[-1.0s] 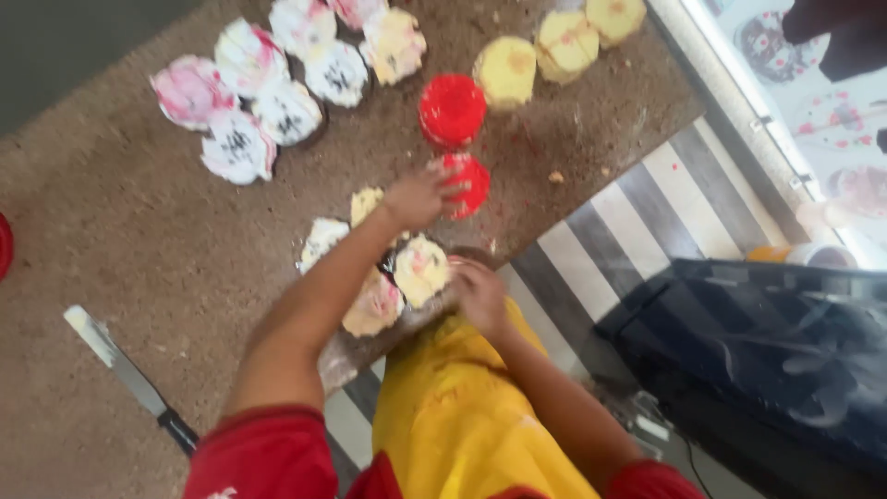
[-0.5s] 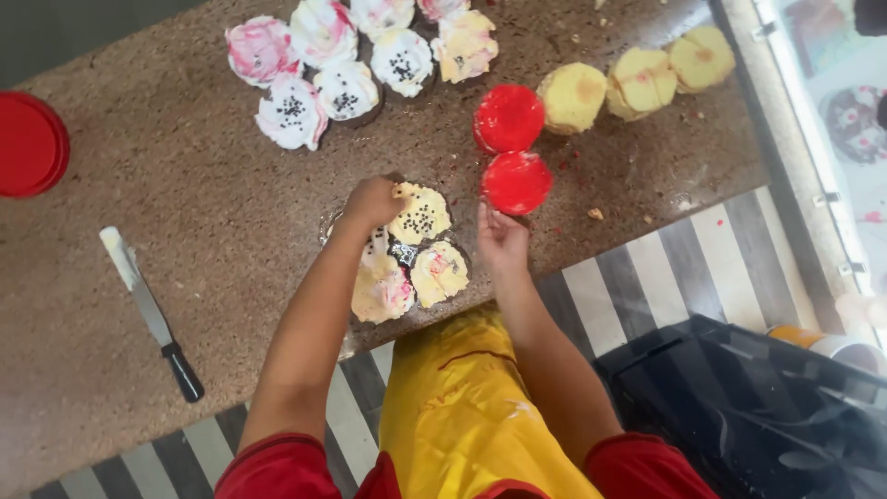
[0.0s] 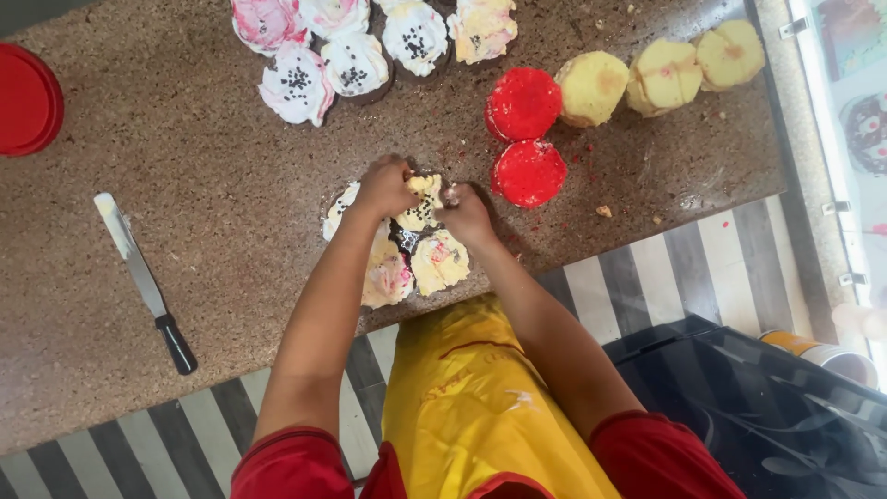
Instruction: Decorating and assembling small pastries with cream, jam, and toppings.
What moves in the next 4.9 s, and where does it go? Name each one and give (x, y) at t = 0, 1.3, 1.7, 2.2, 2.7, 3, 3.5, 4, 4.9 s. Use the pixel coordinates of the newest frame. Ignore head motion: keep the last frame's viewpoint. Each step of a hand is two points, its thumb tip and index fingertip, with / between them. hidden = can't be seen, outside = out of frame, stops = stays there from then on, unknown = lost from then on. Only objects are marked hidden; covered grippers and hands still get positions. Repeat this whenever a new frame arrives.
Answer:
cake round with yellow cream and chocolate chips: (420, 200) (421, 312) (421, 309) (421, 309) (421, 309) (421, 309) hidden hidden hidden
plain chocolate cake round: hidden (421, 209) (423, 207) (430, 252) (431, 251) (437, 246) (448, 242) (447, 226) (426, 216)
left hand: (415, 202)/(408, 180) (435, 282)/(434, 276) (421, 208)/(422, 182) (425, 277)/(440, 256) (445, 283)/(448, 248) (452, 276)/(450, 242) (447, 260)/(454, 245) (452, 233)/(456, 225) (438, 231)/(444, 219)
right hand: (436, 211)/(447, 195) (473, 276)/(483, 259) (446, 295)/(451, 293) (455, 278)/(456, 269) (440, 216)/(434, 212) (469, 263)/(468, 250) (454, 203)/(450, 200) (471, 226)/(470, 216) (467, 265)/(451, 261)

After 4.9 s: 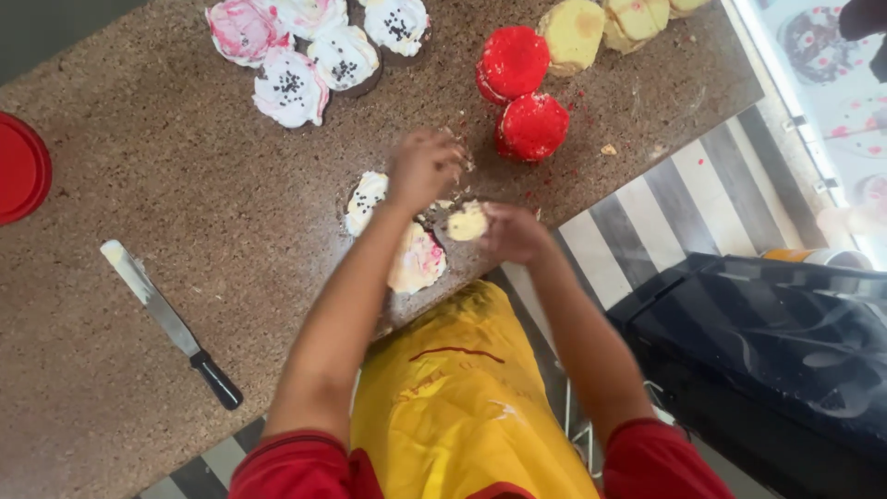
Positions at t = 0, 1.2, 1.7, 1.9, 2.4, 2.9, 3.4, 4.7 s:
plain chocolate cake round: (438, 164) (421, 171) (421, 171) (442, 135) (441, 121) stops
cake round with white cream and chocolate chips: (369, 202) (369, 202) (372, 203) (378, 201) (367, 188) (403, 242) (402, 238) hidden
plain chocolate cake round: hidden hidden hidden hidden hidden (369, 190) (364, 186) (388, 234)
left hand: (454, 173)/(456, 160) (311, 250)/(304, 234) (346, 218)/(341, 215) (351, 206)/(350, 209) (341, 191)/(340, 184) (377, 248)/(374, 240) (360, 191)/(331, 169) (409, 250)/(407, 222)
right hand: (487, 205)/(471, 206) (429, 220)/(430, 222) (450, 209)/(447, 208) (458, 180)/(459, 179) (389, 184)/(392, 186) (429, 237)/(433, 229) (441, 254)/(442, 248) (367, 197)/(362, 195)

